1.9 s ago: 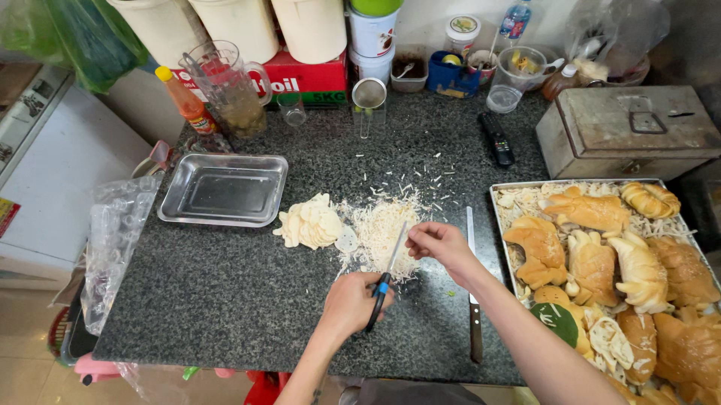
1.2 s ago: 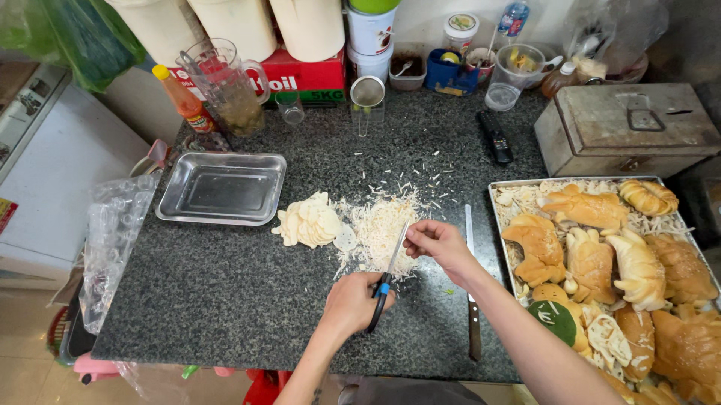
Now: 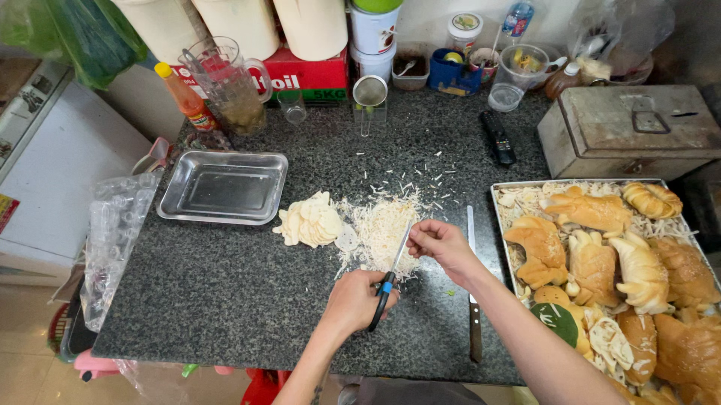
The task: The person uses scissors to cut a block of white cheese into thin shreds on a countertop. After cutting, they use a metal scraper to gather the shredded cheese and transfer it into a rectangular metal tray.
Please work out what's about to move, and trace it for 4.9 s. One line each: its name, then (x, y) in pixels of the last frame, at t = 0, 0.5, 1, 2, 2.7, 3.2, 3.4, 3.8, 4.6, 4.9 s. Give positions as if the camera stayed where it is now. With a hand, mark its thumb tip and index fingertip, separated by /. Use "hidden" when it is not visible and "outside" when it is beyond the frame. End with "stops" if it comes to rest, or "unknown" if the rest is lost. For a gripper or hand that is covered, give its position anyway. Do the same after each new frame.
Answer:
blue and black scissors: (391, 273) (372, 279) (291, 304) (263, 310) stops
long knife with wooden handle: (473, 287) (473, 287) (473, 287) (455, 319) (409, 350) (435, 327) (400, 282) (411, 272) (369, 311) (369, 311)
left hand: (395, 295)/(392, 294) (377, 298)/(369, 286) (302, 322)/(271, 311) (269, 339)/(251, 311) (391, 366)/(386, 334) (402, 354)/(402, 349) (382, 300)/(383, 296) (400, 304)/(401, 301) outside/(343, 385) outside/(363, 379)
right hand: (415, 231)/(410, 236) (421, 233)/(418, 241) (430, 235)/(427, 234) (452, 327)/(467, 307) (425, 366)/(423, 342) (475, 344)/(481, 344) (470, 341)/(478, 340) (464, 341)/(473, 330) (457, 368)/(473, 324) (461, 366)/(477, 328)

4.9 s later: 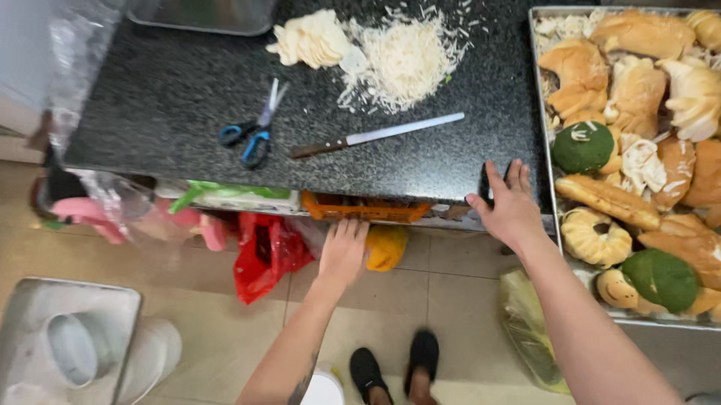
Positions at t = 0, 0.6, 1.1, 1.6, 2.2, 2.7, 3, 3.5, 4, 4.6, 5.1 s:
long knife with wooden handle: (376, 135) (376, 135) (376, 135) (376, 135) (376, 135) (376, 135) (376, 135) (385, 138) (351, 73) (348, 86) (360, 81)
metal scraper with yellow handle: hidden hidden (341, 226) (342, 228) (270, 295) (334, 198) (472, 114) (526, 79) (469, 134) (446, 108) (452, 95)
orange plastic tool basket: (366, 209) (366, 240) (355, 271) (357, 270) (368, 212) (393, 212) (393, 212) hidden hidden hidden hidden
left hand: (367, 250)/(364, 219) (367, 283)/(368, 276) (367, 357)/(359, 337) (366, 245)/(328, 227) (275, 338)/(257, 303) (343, 261)/(312, 210) (360, 191)/(352, 157) (346, 161)/(351, 146) (331, 110)/(328, 104) (350, 116)/(350, 109) (368, 115)/(366, 105)
right hand: (469, 196)/(491, 159) (436, 274)/(446, 247) (403, 362)/(397, 350) (395, 356)/(395, 341) (399, 226)/(393, 208) (330, 236)/(323, 223) (467, 146)/(458, 147) (530, 89)/(525, 104) (477, 139)/(475, 150) (453, 112)/(450, 126) (462, 100)/(462, 114)

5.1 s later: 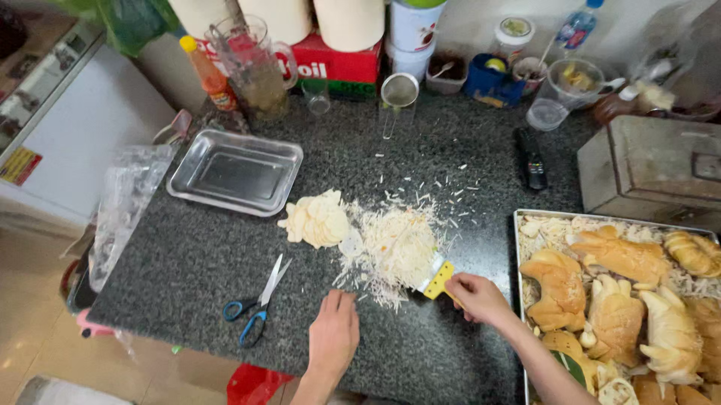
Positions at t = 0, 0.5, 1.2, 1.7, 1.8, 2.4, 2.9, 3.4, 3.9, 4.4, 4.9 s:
long knife with wooden handle: (349, 275) (294, 260) (222, 241) (221, 168) (225, 168) (203, 214) (337, 271) (375, 265) (352, 268) (311, 264) (208, 278)
metal scraper with yellow handle: (438, 280) (414, 270) (298, 183) (281, 173) (280, 174) (353, 203) (500, 269) (443, 252) (439, 261) (405, 251) (294, 217)
rectangular metal tray: (235, 171) (235, 171) (235, 171) (235, 171) (232, 169) (214, 220) (209, 224) stops
pile of shredded white cheese: (402, 247) (394, 242) (281, 178) (224, 226) stops
left hand: (352, 310)/(352, 299) (319, 301)/(319, 293) (215, 287)/(213, 282) (211, 198)/(209, 194) (216, 196)/(214, 193) (200, 254)/(198, 251) (340, 300)/(338, 296) (370, 306)/(368, 296) (343, 303)/(341, 297) (303, 311)/(300, 306) (213, 329)/(209, 326)
right hand: (448, 284)/(448, 294) (425, 274)/(426, 285) (306, 185)/(315, 193) (285, 168)/(302, 170) (288, 171)/(300, 178) (363, 203)/(371, 205) (508, 270)/(515, 277) (452, 250)/(456, 247) (449, 259)/(451, 262) (414, 248)/(419, 246) (299, 212)/(309, 213)

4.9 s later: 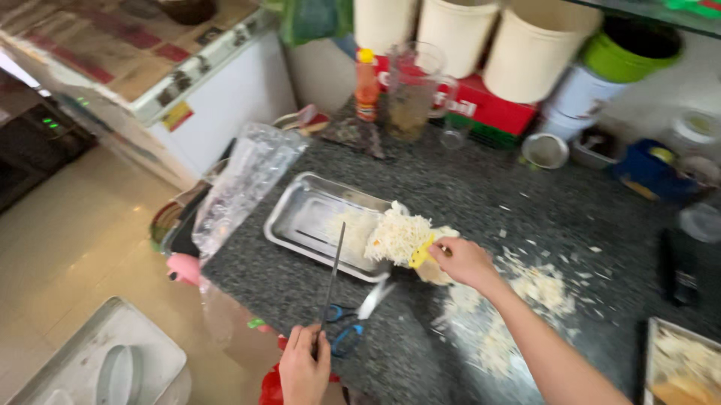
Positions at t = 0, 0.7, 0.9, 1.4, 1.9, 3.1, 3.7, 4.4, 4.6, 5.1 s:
long knife with wooden handle: (332, 283) (334, 254) (338, 252) (454, 325) (469, 286) (436, 238) (463, 258) (470, 260) (479, 263) (453, 272)
metal scraper with yellow handle: (422, 251) (370, 221) (412, 231) (564, 309) (556, 324) (683, 300) (629, 313) (663, 250) (607, 253) (658, 232)
left hand: (323, 335)/(320, 329) (326, 283)/(324, 278) (330, 292)/(328, 288) (432, 354)/(432, 345) (458, 316)/(441, 301) (429, 272)/(414, 251) (455, 286)/(439, 264) (460, 293)/(444, 269) (467, 295)/(452, 269) (444, 306)/(428, 284)
right hand: (430, 249)/(434, 251) (378, 217)/(387, 221) (422, 229)/(429, 230) (576, 314)/(579, 321) (554, 339)/(564, 342) (704, 299)/(709, 304) (660, 321)/(667, 325) (682, 247)/(678, 244) (624, 255)/(629, 257) (691, 236)/(686, 237)

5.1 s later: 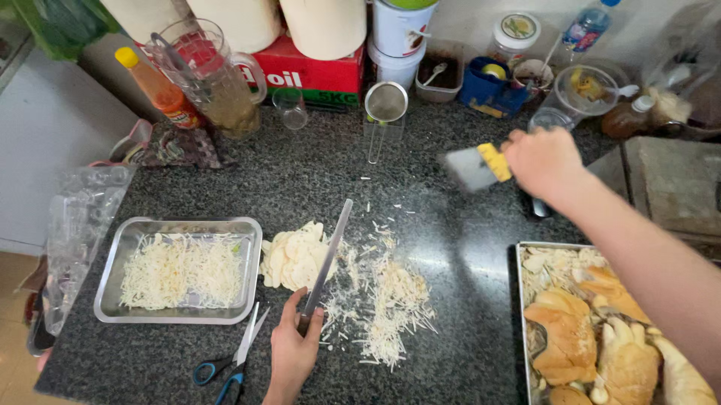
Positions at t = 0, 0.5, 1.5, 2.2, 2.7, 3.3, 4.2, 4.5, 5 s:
long knife with wooden handle: (323, 270) (319, 267) (297, 279) (303, 325) (314, 342) (316, 337) (358, 327) (346, 336) (316, 353)
metal scraper with yellow handle: (492, 162) (440, 179) (372, 209) (425, 248) (421, 302) (523, 328) (424, 311) (422, 309) (425, 304)
left hand: (320, 312)/(303, 293) (315, 312)/(299, 291) (293, 326)/(287, 309) (294, 376)/(288, 360) (301, 385)/(296, 370) (303, 372)/(301, 364) (352, 368)/(349, 357) (342, 375)/(340, 369) (310, 393)/(308, 386)
right hand: (518, 158)/(516, 158) (463, 195)/(465, 187) (389, 224)/(389, 218) (454, 260)/(454, 257) (450, 319)/(452, 311) (555, 333)/(550, 327) (451, 319)/(448, 313) (451, 322)/(443, 316) (457, 317)/(448, 308)

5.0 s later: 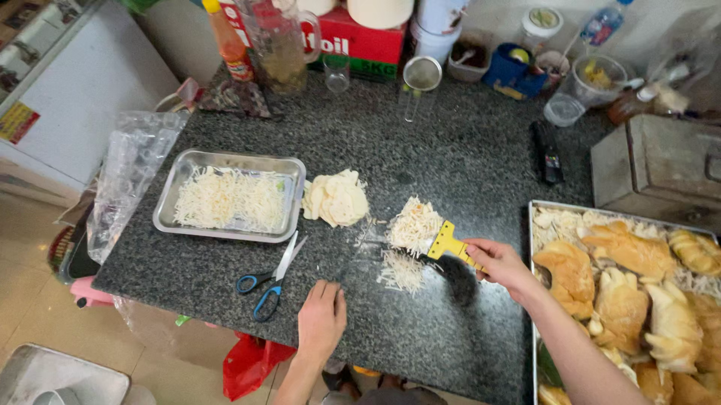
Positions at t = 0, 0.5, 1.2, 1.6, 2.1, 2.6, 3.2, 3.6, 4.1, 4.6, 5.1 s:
long knife with wooden handle: (347, 263) (251, 252) (238, 238) (316, 258) (373, 253) (388, 248) (389, 307) (398, 266) (347, 285) (378, 276) (372, 272)
metal scraper with yellow handle: (440, 240) (344, 201) (291, 168) (435, 193) (501, 259) (505, 263) (525, 241) (521, 241) (462, 249) (441, 273) (436, 270)
left hand: (341, 294)/(338, 290) (250, 304)/(248, 302) (237, 287)/(234, 284) (311, 293)/(310, 289) (354, 285)/(354, 282) (363, 264)/(366, 260) (358, 337)/(360, 331) (372, 283)/(373, 281) (337, 318)/(335, 316) (371, 311)/(367, 309) (370, 304)/(367, 305)
right hand: (469, 249)/(461, 245) (368, 200)/(364, 201) (307, 160)/(306, 158) (461, 198)/(460, 196) (526, 263)/(523, 261) (531, 265)/(529, 262) (550, 238)/(547, 232) (548, 239)/(544, 234) (486, 246)/(480, 241) (465, 277)/(462, 271) (463, 276)/(457, 270)

